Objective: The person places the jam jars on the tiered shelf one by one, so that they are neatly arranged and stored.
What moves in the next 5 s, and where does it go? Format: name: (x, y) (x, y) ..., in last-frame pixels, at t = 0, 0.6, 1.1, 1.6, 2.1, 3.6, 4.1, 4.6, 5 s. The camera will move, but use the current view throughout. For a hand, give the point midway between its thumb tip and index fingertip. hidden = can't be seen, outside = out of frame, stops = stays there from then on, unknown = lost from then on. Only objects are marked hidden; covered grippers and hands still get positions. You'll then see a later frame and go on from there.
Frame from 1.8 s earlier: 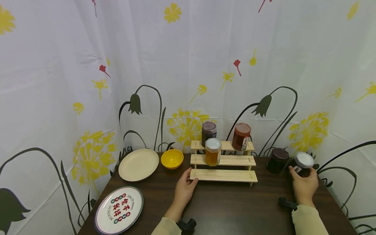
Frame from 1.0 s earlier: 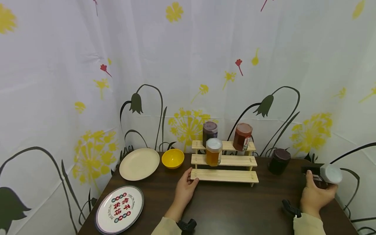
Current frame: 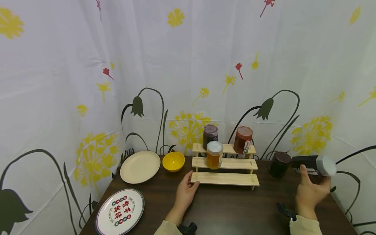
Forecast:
dark jam jar with white lid: (314, 165) (293, 159) (265, 161) (255, 164) (251, 161) (242, 155) stops
right hand: (302, 163) (281, 156) (253, 161) (244, 166) (242, 164) (235, 158) (236, 159) (240, 156) (259, 154)

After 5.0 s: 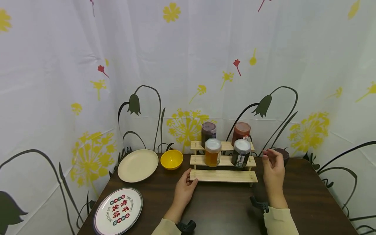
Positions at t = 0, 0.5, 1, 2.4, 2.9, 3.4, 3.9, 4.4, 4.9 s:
dark purple jam jar: (280, 159) (280, 159) (280, 159) (279, 161) (278, 161) (279, 162) (285, 162) (287, 157) (279, 148)
right hand: (257, 151) (283, 155) (280, 160) (267, 159) (266, 160) (266, 161) (271, 160) (273, 156) (267, 151)

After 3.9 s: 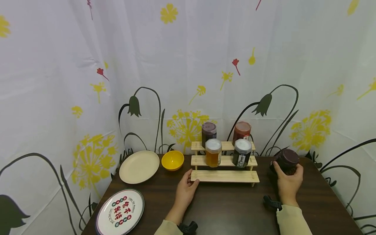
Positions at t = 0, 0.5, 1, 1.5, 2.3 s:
dark purple jam jar: (286, 162) (287, 157) (279, 148) (256, 155) (228, 168)
right hand: (272, 160) (274, 155) (268, 151) (245, 156) (220, 171)

